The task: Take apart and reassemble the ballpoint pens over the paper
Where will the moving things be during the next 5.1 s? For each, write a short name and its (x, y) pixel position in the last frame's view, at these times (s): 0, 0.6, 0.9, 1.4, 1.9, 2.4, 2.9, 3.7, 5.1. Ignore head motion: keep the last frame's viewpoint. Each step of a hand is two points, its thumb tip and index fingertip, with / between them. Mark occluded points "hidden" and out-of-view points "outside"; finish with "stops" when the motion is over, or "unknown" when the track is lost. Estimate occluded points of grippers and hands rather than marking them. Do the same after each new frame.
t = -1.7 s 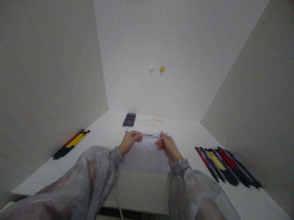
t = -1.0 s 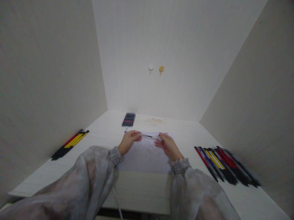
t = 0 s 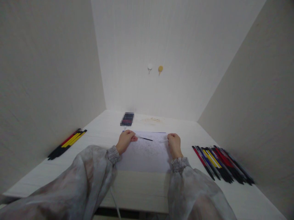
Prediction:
clear pen barrel: (167, 139) (165, 137) (171, 132) hidden hidden hidden hidden hidden hidden
left hand: (136, 134)/(135, 135) (135, 132)/(133, 130) (132, 131)/(130, 129) (136, 139)/(135, 134) (136, 135)/(136, 133) (144, 140)/(145, 140) (139, 137)/(140, 136) (137, 136)/(139, 136) (144, 142)/(148, 143)
right hand: (169, 135)/(168, 135) (166, 134)/(165, 132) (170, 132)/(169, 129) (168, 139)/(166, 138) (162, 136)/(159, 137) (156, 139)/(155, 140) (159, 140)/(160, 143) (155, 142)/(155, 142) (154, 142)/(152, 141)

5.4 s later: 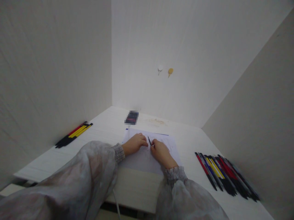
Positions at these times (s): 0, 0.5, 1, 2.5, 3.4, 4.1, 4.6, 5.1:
left hand: (145, 144)/(149, 148) (142, 143)/(149, 148) (140, 134)/(143, 131) (134, 129)/(132, 128) (146, 147)/(146, 145) (142, 130)/(143, 128) stops
right hand: (153, 146)/(152, 145) (167, 143)/(167, 144) (170, 141)/(171, 143) (180, 136)/(179, 139) (152, 147)/(153, 146) (152, 146)/(151, 146) (149, 147)/(148, 147) (150, 147)/(148, 147)

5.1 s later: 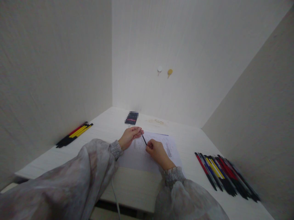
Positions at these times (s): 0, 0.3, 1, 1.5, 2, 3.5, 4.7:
black pen refill: (144, 139) (144, 139) (152, 131) (149, 132) (143, 138) (146, 134) (141, 134)
translucent pen tip section: hidden hidden hidden (138, 129) (136, 128) (143, 142) hidden
left hand: (141, 129)/(142, 130) (142, 129)/(143, 131) (141, 136)/(134, 137) (138, 126)/(138, 130) (133, 124)/(135, 127) (146, 139)/(148, 136) (149, 139)/(148, 139)
right hand: (148, 147)/(147, 147) (148, 146)/(146, 146) (153, 139)/(152, 140) (150, 141)/(149, 141) (147, 146)/(145, 146) (165, 133)/(163, 134) (150, 142)/(151, 136)

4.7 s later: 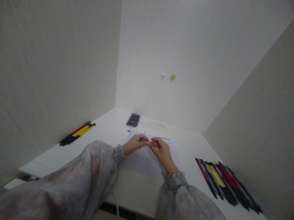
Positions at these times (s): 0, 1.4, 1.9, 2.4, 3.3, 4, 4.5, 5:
black pen clicker: hidden (150, 140) (150, 142) hidden hidden (146, 134) (148, 138) (153, 150)
left hand: (150, 142)/(148, 142) (148, 137)/(148, 140) (149, 140)/(149, 140) (150, 143)/(150, 143) (149, 140)/(148, 141) (147, 136)/(148, 135) (149, 139)/(150, 138) (146, 134)/(148, 133)
right hand: (151, 145)/(152, 139) (153, 141)/(154, 140) (153, 141)/(154, 140) (150, 144)/(151, 145) (161, 139)/(160, 138) (153, 146)/(150, 143) (150, 146)/(148, 143) (153, 142)/(152, 139)

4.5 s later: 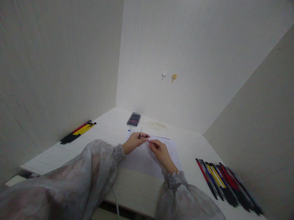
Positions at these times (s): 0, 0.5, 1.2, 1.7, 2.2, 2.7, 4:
black pen refill: (140, 135) (143, 136) (148, 137) (147, 142) (149, 144) (145, 140) (146, 141)
black pen clicker: (148, 138) (153, 150) (160, 143) (157, 147) hidden hidden hidden
left hand: (149, 138)/(150, 137) (146, 134)/(148, 133) (146, 138)/(145, 138) (147, 144)/(149, 141) (148, 145)/(149, 144) (145, 142)/(147, 134) (143, 143)/(147, 133)
right hand: (150, 146)/(148, 143) (153, 142)/(152, 139) (156, 141)/(153, 138) (151, 145)/(149, 141) (153, 142)/(152, 139) (155, 141)/(154, 146) (155, 142)/(154, 137)

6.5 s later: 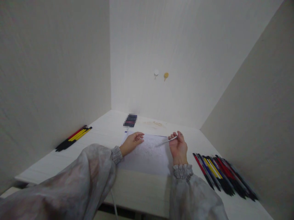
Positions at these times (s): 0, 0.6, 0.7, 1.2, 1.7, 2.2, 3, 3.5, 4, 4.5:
clear pen barrel: (171, 139) (182, 146) (182, 146) (181, 146) (181, 143) (179, 139) (176, 141) (176, 140) (183, 139) (179, 141)
black pen clicker: (177, 136) (189, 142) (189, 143) (189, 143) (188, 145) (187, 138) (181, 141) (180, 139) (191, 138) hidden
translucent pen tip section: (158, 145) (168, 150) (168, 150) (168, 150) (167, 141) (165, 141) hidden hidden (167, 142) hidden
left hand: (143, 141)/(144, 135) (139, 143)/(140, 140) (139, 143)/(139, 140) (139, 143)/(139, 140) (143, 147)/(141, 139) stops
right hand: (180, 133)/(177, 134) (190, 141)/(187, 139) (189, 141)/(187, 139) (189, 140)/(186, 139) (190, 137)/(187, 140) (173, 135)/(174, 136) (168, 140)/(169, 143) (169, 139)/(169, 143) (176, 135)/(174, 138) (184, 133)/(186, 130)

